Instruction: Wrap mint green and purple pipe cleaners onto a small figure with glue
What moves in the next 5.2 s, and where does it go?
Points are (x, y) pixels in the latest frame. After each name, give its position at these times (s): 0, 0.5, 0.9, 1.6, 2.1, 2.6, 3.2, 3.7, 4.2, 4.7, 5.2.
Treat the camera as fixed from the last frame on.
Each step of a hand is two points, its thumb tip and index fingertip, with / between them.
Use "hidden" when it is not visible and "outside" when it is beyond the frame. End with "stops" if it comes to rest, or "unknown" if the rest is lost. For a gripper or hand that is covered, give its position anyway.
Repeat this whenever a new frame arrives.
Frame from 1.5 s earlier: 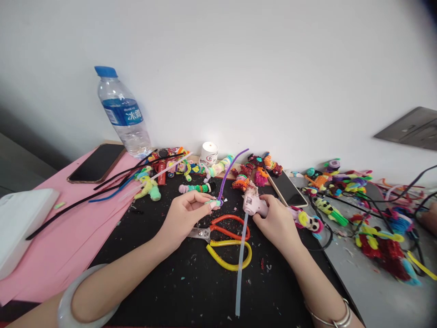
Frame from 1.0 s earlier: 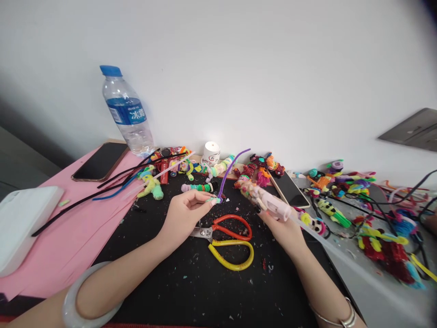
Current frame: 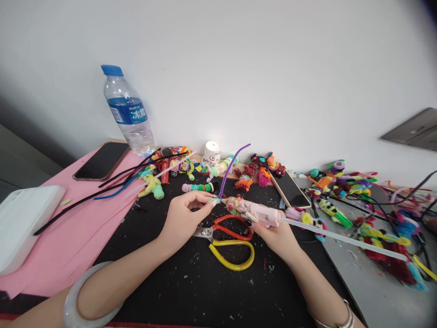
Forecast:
pink hot glue gun: (258, 212) (257, 214) (254, 217) (258, 198) (264, 200) stops
small mint green figure with purple pipe cleaner: (216, 201) (215, 199) (214, 197) (217, 200) (229, 224) (224, 214) (222, 210) (223, 209) (224, 211) (221, 205) (228, 211)
left hand: (215, 204)/(213, 205) (214, 201)/(211, 202) (213, 198)/(211, 199) (214, 201)/(212, 203) (229, 226)/(229, 229) (224, 214)/(220, 216) (221, 207)/(217, 209) (221, 206)/(217, 210) (224, 207)/(221, 211) (219, 201)/(217, 204) (224, 209)/(219, 213)
right hand: (249, 221)/(241, 210) (249, 222)/(241, 215) (247, 223)/(252, 229) (266, 209)/(268, 191) (253, 215)/(249, 213) (249, 226)/(244, 227) (239, 231)/(231, 232) (233, 233)/(226, 234) (230, 234)/(221, 232) (238, 230)/(226, 221) (238, 235)/(232, 235)

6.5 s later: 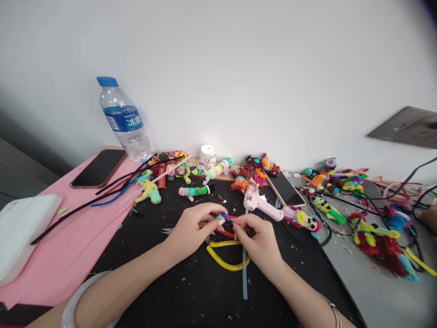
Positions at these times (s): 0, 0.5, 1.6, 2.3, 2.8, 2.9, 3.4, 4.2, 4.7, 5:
pink hot glue gun: (256, 200) (256, 200) (256, 200) (256, 200) (257, 196) (261, 192) (259, 208) (252, 213) stops
small mint green figure with purple pipe cleaner: (223, 218) (223, 219) (224, 221) (218, 212) (214, 203) stops
left hand: (221, 221)/(226, 213) (221, 223)/(227, 215) (218, 219)/(227, 218) (217, 209)/(221, 209) (212, 200)/(212, 195) stops
right hand: (236, 224)/(230, 226) (235, 225)/(231, 229) (235, 224)/(231, 230) (253, 214)/(244, 204) (263, 207)/(263, 195) (264, 203)/(266, 192) (249, 216)/(243, 208) (245, 222)/(246, 228) (244, 221)/(237, 217) (244, 220)/(237, 214)

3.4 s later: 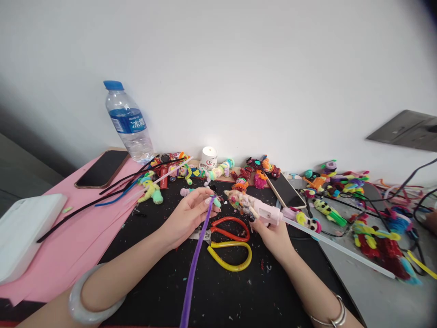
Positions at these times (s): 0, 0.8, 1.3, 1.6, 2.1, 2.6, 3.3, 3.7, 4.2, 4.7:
pink hot glue gun: (259, 209) (253, 214) (254, 213) (254, 213) (261, 207) (257, 197) (260, 202) stops
small mint green figure with purple pipe cleaner: (215, 202) (216, 203) (216, 203) (216, 203) (215, 202) (213, 199) (226, 220) (226, 215) stops
left hand: (213, 200)/(213, 195) (212, 201)/(213, 196) (211, 201)/(213, 195) (212, 200)/(213, 195) (212, 199)/(213, 194) (209, 196)/(210, 192) (223, 217)/(229, 214) (226, 222)/(227, 207) (225, 223)/(225, 206) (225, 218)/(219, 205)
right hand: (250, 217)/(244, 209) (246, 222)/(246, 228) (245, 221)/(238, 218) (245, 221)/(238, 215) (253, 213)/(247, 209) (265, 209)/(264, 194) (235, 235)/(224, 232) (241, 234)/(228, 227) (243, 230)/(229, 222) (241, 224)/(238, 223)

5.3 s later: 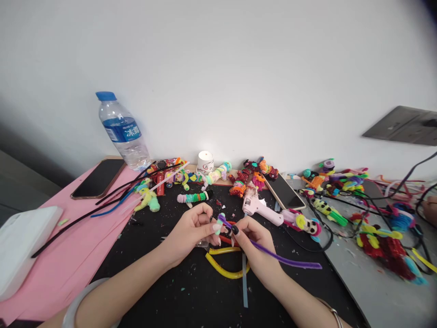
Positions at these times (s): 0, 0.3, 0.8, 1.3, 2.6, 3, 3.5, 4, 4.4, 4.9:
pink hot glue gun: (256, 206) (256, 206) (256, 206) (256, 206) (256, 206) (256, 206) (256, 206) (256, 206) (254, 205) (263, 199)
small mint green figure with purple pipe cleaner: (220, 224) (220, 225) (221, 233) (223, 227) (223, 226) (222, 227) (221, 227) (219, 222) (211, 206) (209, 205)
left hand: (223, 225)/(210, 220) (223, 224)/(214, 218) (224, 233)/(219, 229) (227, 233)/(219, 226) (221, 226)/(224, 219) (218, 226)/(226, 223) (217, 223)/(224, 224) (216, 219)/(221, 218) (207, 203)/(208, 199) (206, 203)/(205, 195)
right hand: (234, 230)/(237, 241) (233, 229)/(236, 240) (231, 231)/(235, 242) (236, 230)/(241, 241) (234, 233)/(238, 243) (235, 233)/(238, 244) (235, 236)/(238, 246) (232, 237)/(227, 239) (261, 214)/(263, 198) (258, 207)/(257, 197)

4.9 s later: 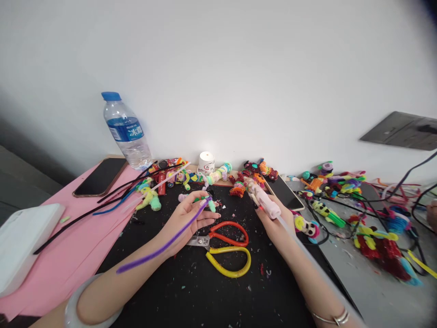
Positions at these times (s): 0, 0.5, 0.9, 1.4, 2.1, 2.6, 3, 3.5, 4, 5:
pink hot glue gun: (264, 200) (252, 219) (250, 219) (250, 218) (251, 217) (256, 198) (255, 204) stops
small mint green figure with purple pipe cleaner: (210, 204) (212, 208) (213, 209) (212, 209) (212, 208) (209, 205) (217, 216) (221, 223) stops
left hand: (208, 202)/(206, 195) (211, 204)/(211, 200) (212, 206)/(211, 200) (210, 205)/(210, 201) (209, 204)/(210, 200) (206, 203)/(206, 197) (217, 214)/(220, 213) (221, 222)/(229, 218) (222, 234)/(225, 215) (224, 226)/(220, 210)
right hand: (258, 207)/(257, 197) (243, 227)/(240, 227) (242, 227)/(235, 222) (243, 226)/(237, 222) (243, 225)/(237, 217) (259, 209)/(259, 195) (240, 229)/(237, 208) (235, 237)/(226, 232) (235, 237)/(225, 234) (236, 226)/(236, 231)

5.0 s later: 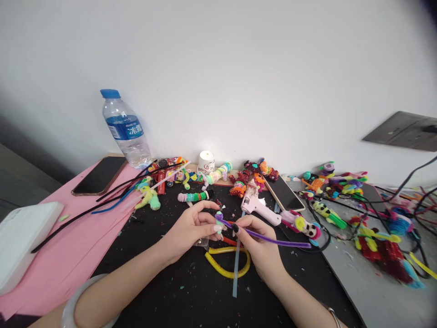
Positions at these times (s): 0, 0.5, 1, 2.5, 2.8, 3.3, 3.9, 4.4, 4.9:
pink hot glue gun: (255, 205) (255, 205) (255, 205) (255, 205) (255, 205) (255, 205) (253, 203) (264, 206) (254, 218)
small mint green figure with purple pipe cleaner: (219, 221) (221, 227) (221, 226) (222, 225) (221, 226) (221, 227) (211, 208) (210, 208) (212, 212)
left hand: (223, 226)/(219, 210) (223, 233)/(222, 216) (223, 230)/(222, 216) (226, 228)/(225, 218) (222, 224)/(225, 220) (217, 222)/(226, 222) (211, 206)/(211, 199) (211, 206)/(210, 199) (213, 211)/(212, 202)
right hand: (235, 227)/(235, 232) (234, 225)/(236, 230) (234, 224)/(236, 231) (232, 226)/(233, 233) (232, 227)/(234, 234) (229, 241)/(224, 247) (260, 213)/(260, 198) (254, 214)/(249, 203) (243, 227)/(235, 216)

